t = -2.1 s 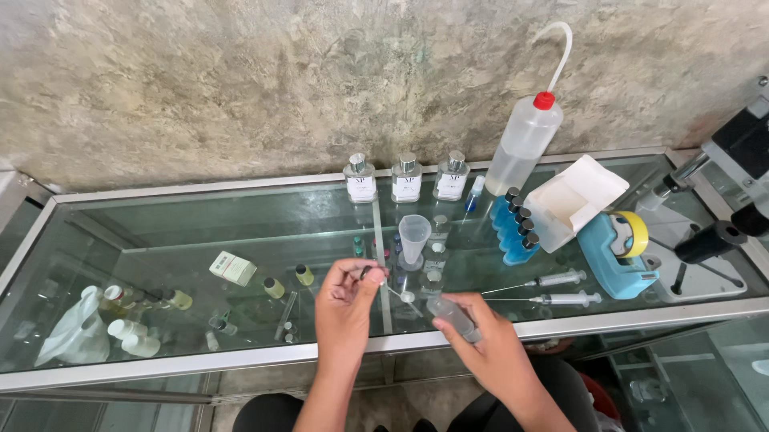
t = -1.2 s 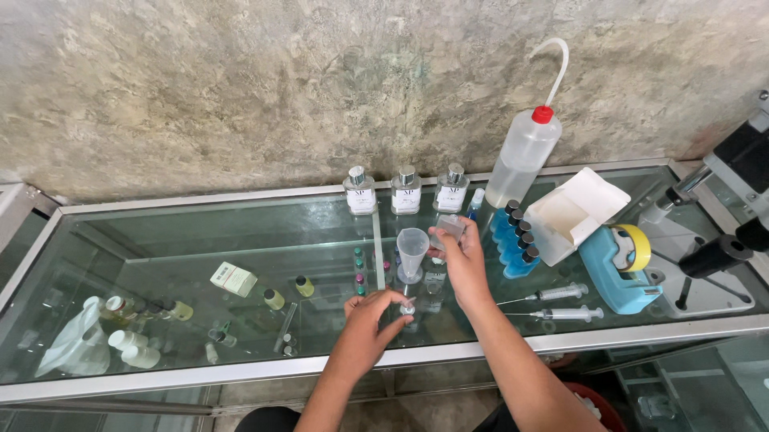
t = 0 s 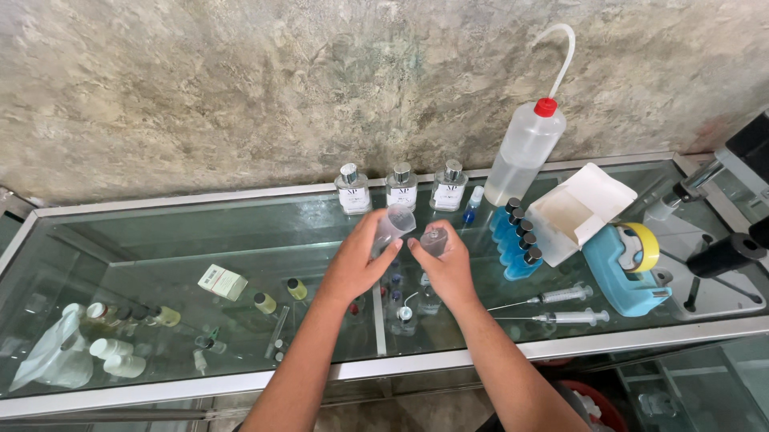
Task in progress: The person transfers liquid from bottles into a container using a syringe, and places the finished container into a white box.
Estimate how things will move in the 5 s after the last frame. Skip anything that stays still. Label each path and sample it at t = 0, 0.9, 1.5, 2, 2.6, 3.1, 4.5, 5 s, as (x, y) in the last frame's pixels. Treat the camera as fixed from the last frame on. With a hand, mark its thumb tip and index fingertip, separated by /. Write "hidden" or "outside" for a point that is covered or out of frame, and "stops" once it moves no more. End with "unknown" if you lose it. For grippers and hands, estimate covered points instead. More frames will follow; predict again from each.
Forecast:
clear plastic measuring cup: (393, 227) (412, 222) stops
left hand: (403, 240)/(393, 211) (406, 233)/(411, 204) (404, 228)/(418, 201) (403, 227)/(419, 202) stops

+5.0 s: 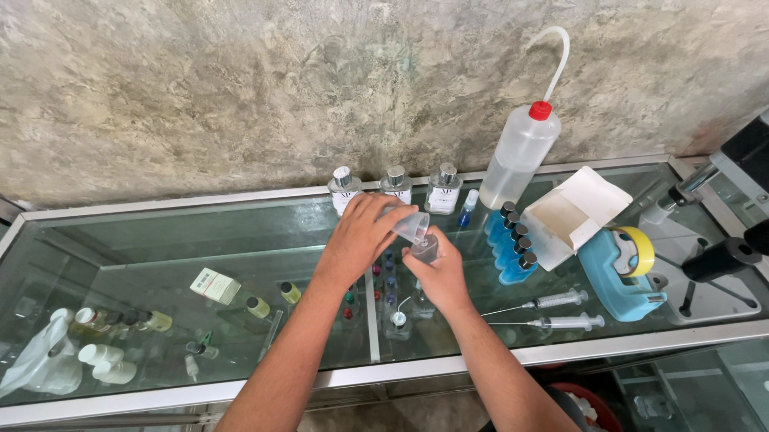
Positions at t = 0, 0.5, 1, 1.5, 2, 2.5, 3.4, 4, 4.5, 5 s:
square clear perfume bottle: (425, 250) (425, 250) (426, 251) (426, 250) (426, 250) (426, 249) (428, 244) (424, 247) (421, 250) (408, 256)
clear plastic measuring cup: (411, 226) (412, 225) (412, 225) (412, 224) (412, 224) (414, 220) (479, 143) (477, 163) (475, 172) (475, 172)
left hand: (393, 229)/(412, 206) (394, 227)/(414, 205) (393, 228)/(414, 204) (393, 227)/(414, 206) (397, 226)/(414, 206) (398, 224)/(417, 203) (489, 155)/(467, 124) (481, 187)/(464, 152) (412, 234)/(424, 216) (404, 336)/(403, 324)
right hand: (403, 251)/(412, 248) (403, 251)/(413, 248) (403, 251)/(412, 248) (403, 251)/(412, 245) (404, 252)/(411, 246) (404, 249)/(413, 244) (411, 253)/(418, 235) (409, 249)/(415, 224) (400, 258)/(405, 241) (418, 279)/(435, 236)

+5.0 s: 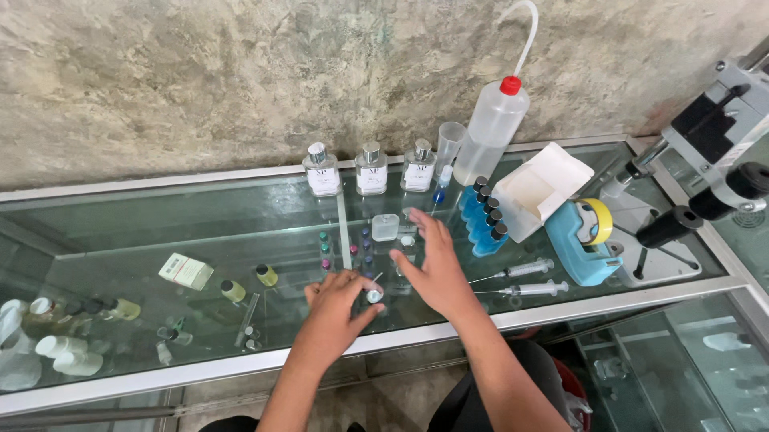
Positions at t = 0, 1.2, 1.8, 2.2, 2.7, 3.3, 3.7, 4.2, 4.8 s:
silver spray pump with tube: (374, 295) (321, 278) stops
small vial of blue liquid: (439, 194) hidden (464, 223) (443, 336) (409, 304) (406, 282) (388, 298) stops
white vial spray cap: (446, 175) hidden (456, 206) (443, 315) (395, 293) (327, 260) (286, 241) (288, 266) (284, 275)
plastic syringe with long needle: (526, 269) (447, 293) (451, 295) (451, 295) (451, 295) (451, 295) (451, 295) (449, 296) (484, 235)
left hand: (381, 308)/(380, 296) (431, 198)/(447, 173) (463, 216)/(456, 210) (440, 326)/(463, 301) (426, 299)/(415, 287) (410, 214)/(374, 235) (254, 212)/(299, 251) (292, 275)/(295, 262) (293, 286)/(288, 279)
right hand: (394, 251)/(409, 210) (452, 309)/(450, 274) (479, 284)/(500, 235) (413, 361)/(417, 342) (417, 308)/(394, 292) (399, 296)/(409, 276) (384, 314)/(392, 284) (453, 306)/(447, 291) (485, 239)/(479, 229)

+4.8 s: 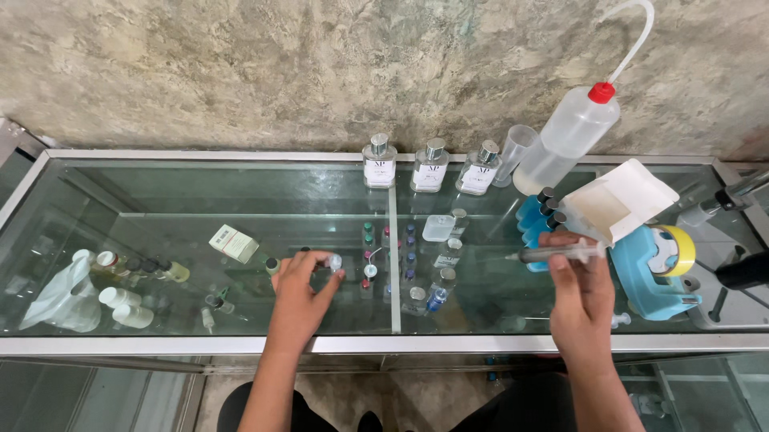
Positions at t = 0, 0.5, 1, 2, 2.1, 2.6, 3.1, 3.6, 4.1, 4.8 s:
plastic syringe with long needle: (558, 253) (590, 241) (490, 239) (473, 233) (518, 213) (525, 152) (498, 154) (534, 149) (527, 210) (481, 233)
left hand: (341, 275)/(337, 267) (437, 318)/(426, 284) (447, 314)/(442, 296) (444, 311)/(438, 296) (442, 311)/(437, 296) (442, 312)/(436, 297) (443, 311)/(437, 295) (443, 310)/(436, 290) stops
right hand: (558, 257)/(551, 245) (622, 232)/(577, 258) (501, 233)/(484, 215) (487, 221)/(465, 227) (546, 210)/(508, 197) (544, 138)/(520, 141) (510, 142)/(493, 142) (546, 152)/(528, 145) (529, 205)/(520, 208) (485, 221)/(474, 227)

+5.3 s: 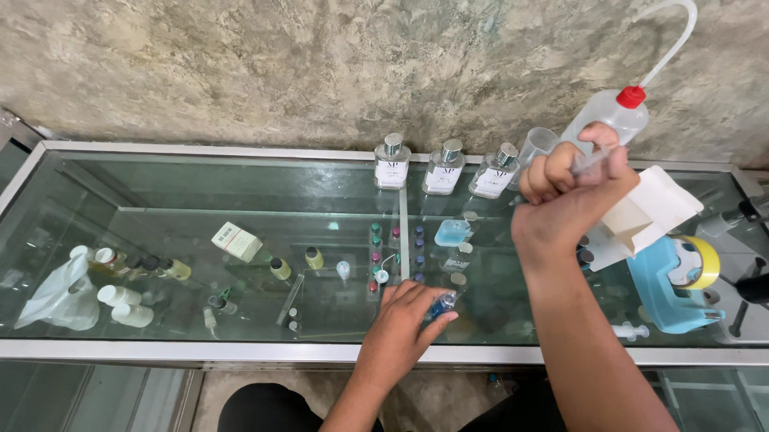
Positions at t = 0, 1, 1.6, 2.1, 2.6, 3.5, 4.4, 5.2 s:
small vial of blue liquid: (441, 307) (443, 307) (442, 311) (442, 311) (442, 311) (453, 305) (465, 306) (481, 312)
white vial spray cap: (344, 270) (344, 270) (344, 270) (344, 270) (344, 270) (400, 296) (459, 290) (471, 290)
plastic syringe with long needle: (589, 163) (539, 154) (503, 251) (481, 310) (494, 282) stops
left hand: (455, 317)/(450, 298) (455, 318)/(454, 293) (449, 360)/(451, 359) unknown
right hand: (615, 150)/(581, 148) (559, 147)/(531, 141) (470, 320)/(454, 305) (481, 317)/(469, 309) (486, 316)/(468, 301) (442, 318)/(443, 298) (455, 313)/(458, 294) (462, 309)/(462, 290)

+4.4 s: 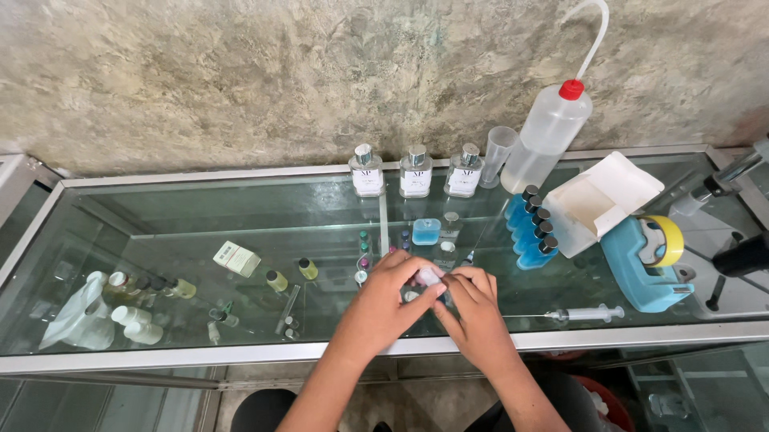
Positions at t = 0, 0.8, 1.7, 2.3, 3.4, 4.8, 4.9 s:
small vial of blue liquid: (440, 294) (449, 294) (448, 285) (448, 284) (497, 206) stops
white vial spray cap: (428, 277) (437, 275) (444, 269) (448, 268) (504, 180) stops
plastic syringe with long needle: (466, 262) (466, 262) (466, 262) (466, 262) (462, 283) (454, 279) (454, 280)
left hand: (439, 287)/(442, 280) (444, 283)/(451, 258) (448, 278)/(455, 250) (459, 279)/(465, 248) (507, 198)/(508, 188) (369, 284)/(346, 259) (371, 285)/(352, 263)
right hand: (432, 301)/(435, 284) (438, 297)/(438, 280) (442, 295)/(439, 280) (447, 294)/(440, 287) (481, 284)/(473, 253) (464, 303)/(437, 290) (460, 298)/(438, 293)

